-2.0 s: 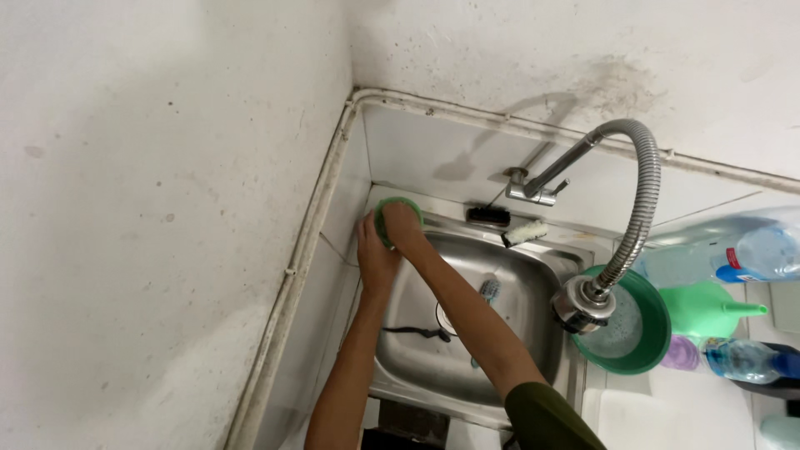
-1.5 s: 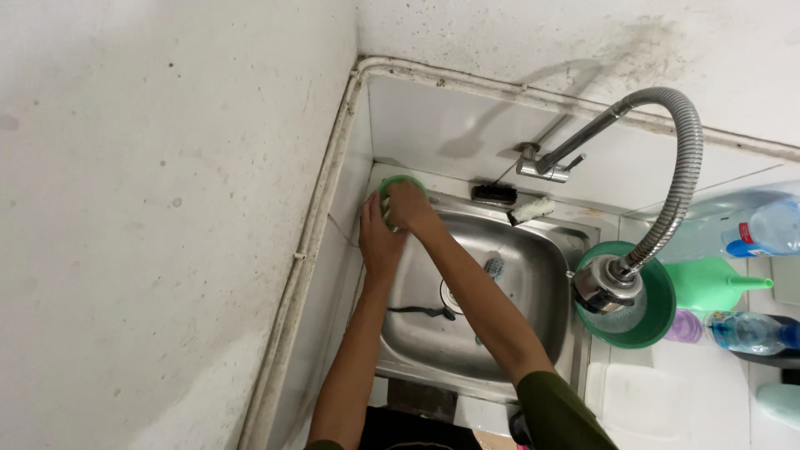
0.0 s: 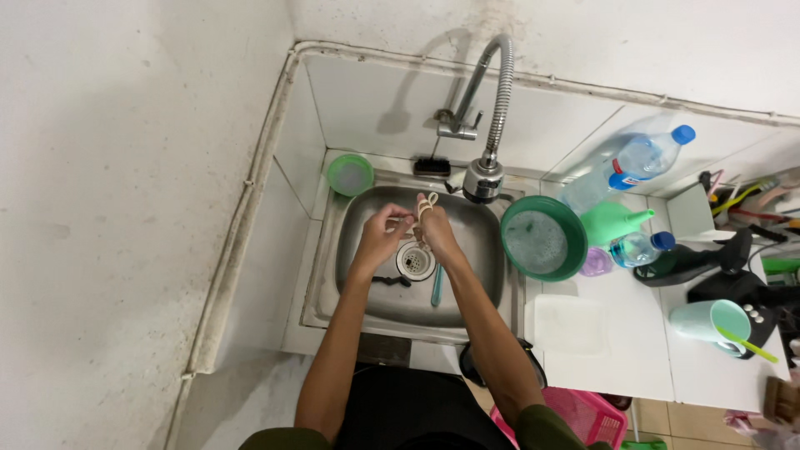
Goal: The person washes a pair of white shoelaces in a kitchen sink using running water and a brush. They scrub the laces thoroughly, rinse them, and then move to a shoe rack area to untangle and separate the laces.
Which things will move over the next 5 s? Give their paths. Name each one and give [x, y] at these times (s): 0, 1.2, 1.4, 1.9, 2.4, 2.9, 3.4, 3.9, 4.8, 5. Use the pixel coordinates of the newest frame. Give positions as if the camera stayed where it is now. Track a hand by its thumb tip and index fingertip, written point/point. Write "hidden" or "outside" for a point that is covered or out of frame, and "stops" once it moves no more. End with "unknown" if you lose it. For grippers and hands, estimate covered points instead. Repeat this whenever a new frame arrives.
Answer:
white shoelaces: [424, 210] [421, 246] [427, 237] [435, 283] [432, 275] [432, 273] [431, 276] [426, 280] [428, 292] [434, 289]
left hand: [418, 218]/[415, 213] [403, 206]/[412, 212] [401, 194]/[414, 203] [443, 262]/[451, 248] [395, 250]/[397, 261] [399, 259]/[403, 262] [418, 261]/[416, 248] [418, 258]/[412, 245] [409, 255]/[410, 269] [397, 246]/[394, 261]
right hand: [422, 203]/[413, 231] [441, 275]/[437, 281] [448, 280]/[447, 281] [420, 265]/[415, 257] [429, 293]/[428, 258] [441, 261]/[436, 269] [428, 264]/[427, 258] [424, 264]/[422, 263] [409, 265]/[410, 270] [419, 256]/[428, 271]

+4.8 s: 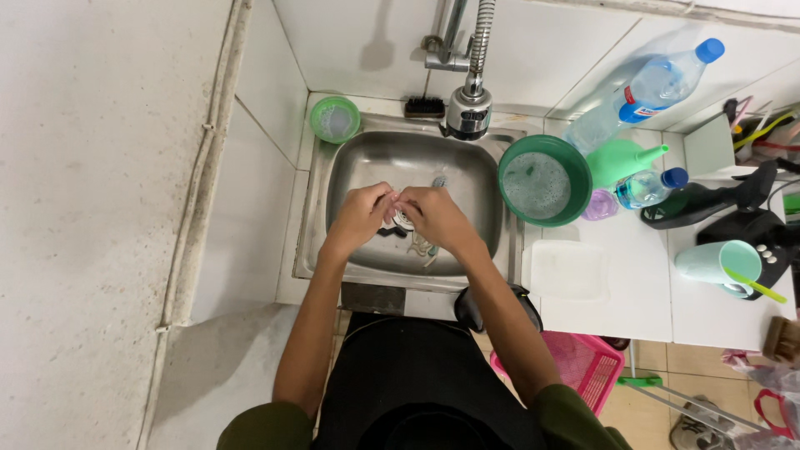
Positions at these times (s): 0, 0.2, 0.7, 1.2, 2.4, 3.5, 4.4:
white shoelaces: [418, 238] [424, 235] [383, 182] [414, 193] [430, 220] [380, 214] [366, 182]
left hand: [396, 200]/[398, 215] [383, 191]/[382, 208] [369, 212]/[366, 225] [380, 230]/[372, 222] [456, 242]/[461, 205] [375, 222]/[372, 225] [387, 210]/[381, 210]
right hand: [395, 210]/[397, 216] [405, 200]/[417, 215] [401, 144]/[421, 178] [425, 119]/[422, 162] [417, 175]/[427, 209] [398, 184]/[377, 187] [380, 175]/[368, 209]

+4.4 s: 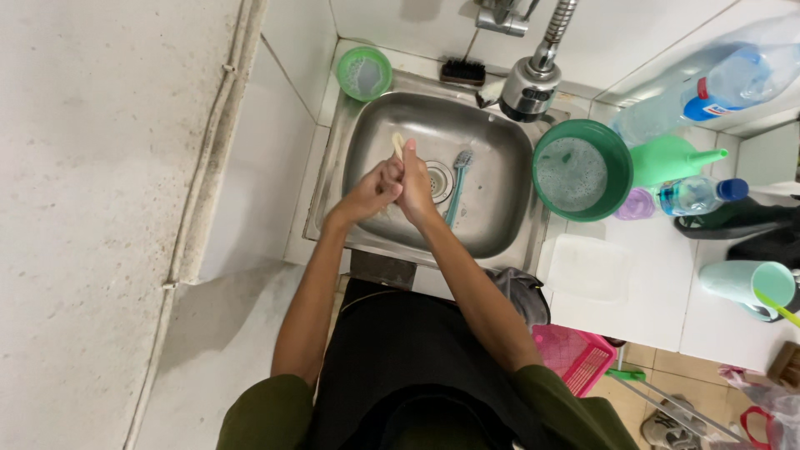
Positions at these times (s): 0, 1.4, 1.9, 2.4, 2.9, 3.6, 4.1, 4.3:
white shoelaces: [398, 148] [474, 173] [410, 182] [450, 194] [447, 187] [389, 170] [400, 158] [396, 162]
teal-handled scrub brush: [458, 186] [559, 197] [440, 202] [575, 200] [570, 203] [432, 164] [426, 189] [448, 149]
thin black brush: [413, 203] [413, 203] [415, 210] [466, 189] stops
left hand: [417, 182]/[409, 180] [467, 184]/[471, 177] [420, 190]/[408, 188] [451, 212]/[436, 211] [446, 202]/[433, 206] [383, 191]/[380, 207] [385, 191]/[385, 199] [385, 185]/[386, 203]
right hand: [413, 142]/[395, 177] [557, 175]/[561, 170] [417, 201]/[434, 210] [574, 168]/[582, 164] [554, 175]/[568, 164] [408, 150]/[411, 145] [397, 184]/[404, 176] [424, 138]/[433, 132]

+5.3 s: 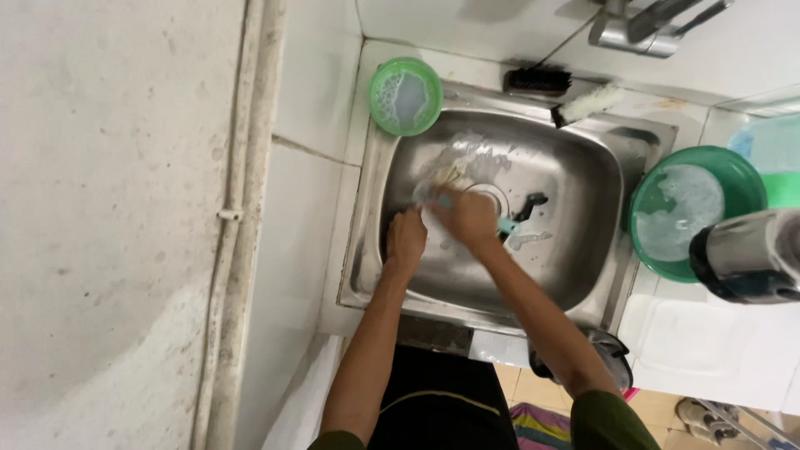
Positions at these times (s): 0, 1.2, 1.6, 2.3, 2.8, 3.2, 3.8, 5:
white shoelaces: [450, 176] [446, 181] [432, 199] [443, 195] [437, 191] hidden hidden [443, 183]
teal-handled scrub brush: [462, 209] [457, 219] [468, 218] [502, 185] [491, 200] [458, 249] [442, 235] [504, 177]
left hand: [421, 210]/[420, 228] [424, 214]/[423, 229] [420, 219]/[419, 234] [424, 219]/[421, 233] [426, 220]/[424, 235] [437, 249]/[425, 250] [465, 209]/[457, 225] [422, 219]/[419, 236]
right hand: [431, 212]/[438, 202] [438, 193]/[448, 185] [444, 198]/[457, 189] [459, 184]/[469, 173] [460, 202]/[468, 188] [419, 263]/[423, 235] [447, 198]/[442, 211] [470, 179]/[471, 168]

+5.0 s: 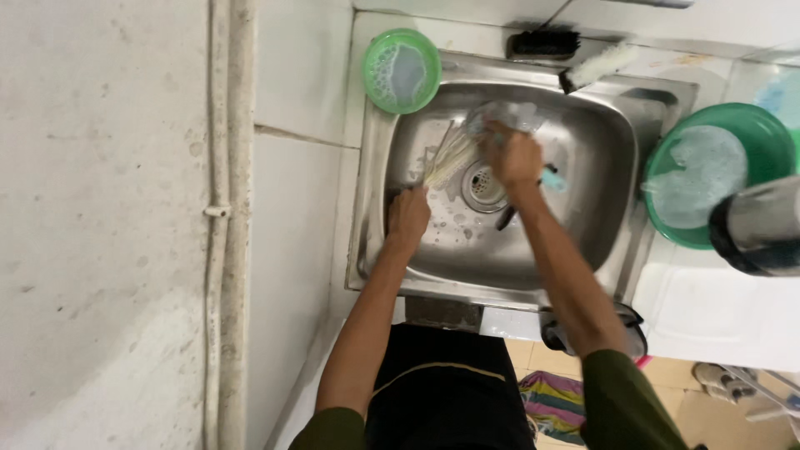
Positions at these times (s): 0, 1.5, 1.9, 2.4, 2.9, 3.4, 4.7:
white shoelaces: [448, 159] [443, 159] [444, 166] [454, 157] [445, 167] [465, 155] [466, 153]
teal-handled scrub brush: [511, 149] [517, 155] [530, 157] [461, 199] [497, 159] [473, 188] [465, 191]
right hand: [475, 153]/[476, 141] [472, 169]/[476, 153] [481, 158]/[494, 150] [443, 176]/[448, 160] [452, 158]/[460, 144] [442, 183]/[448, 172] [440, 174]/[446, 159]

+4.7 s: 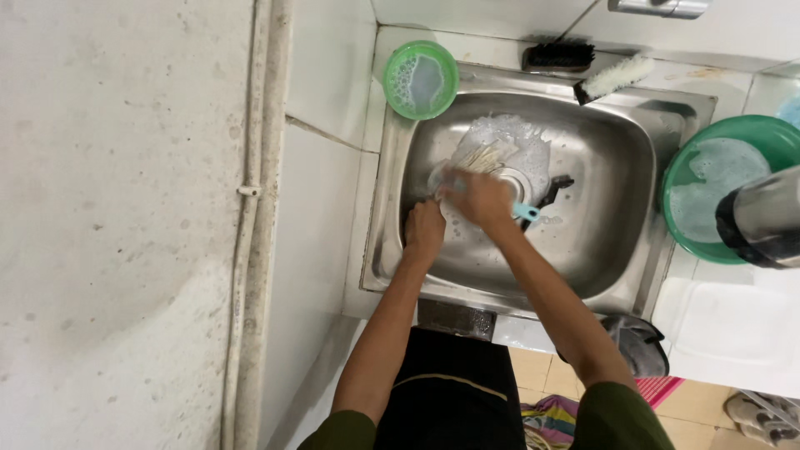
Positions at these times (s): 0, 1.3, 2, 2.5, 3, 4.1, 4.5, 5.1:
white shoelaces: [482, 159] [465, 182] [458, 169] [457, 173] [458, 168] [459, 169] [452, 183] hidden
teal-handled scrub brush: [481, 196] [494, 206] [515, 176] [512, 173] [519, 178] [544, 187] [530, 161] [544, 231]
left hand: [438, 202]/[438, 219] [479, 182]/[479, 197] [452, 184]/[447, 187] [436, 194]/[437, 195] [435, 183]/[437, 187] [433, 198]/[437, 200] [431, 226]/[430, 227] [472, 209]/[463, 221]
right hand: [456, 179]/[463, 165] [454, 224]/[462, 196] [459, 164]/[469, 135] [477, 164]/[483, 150] [472, 180]/[474, 165] [493, 187]/[496, 170] [480, 159]/[484, 145] [458, 235]/[481, 172]

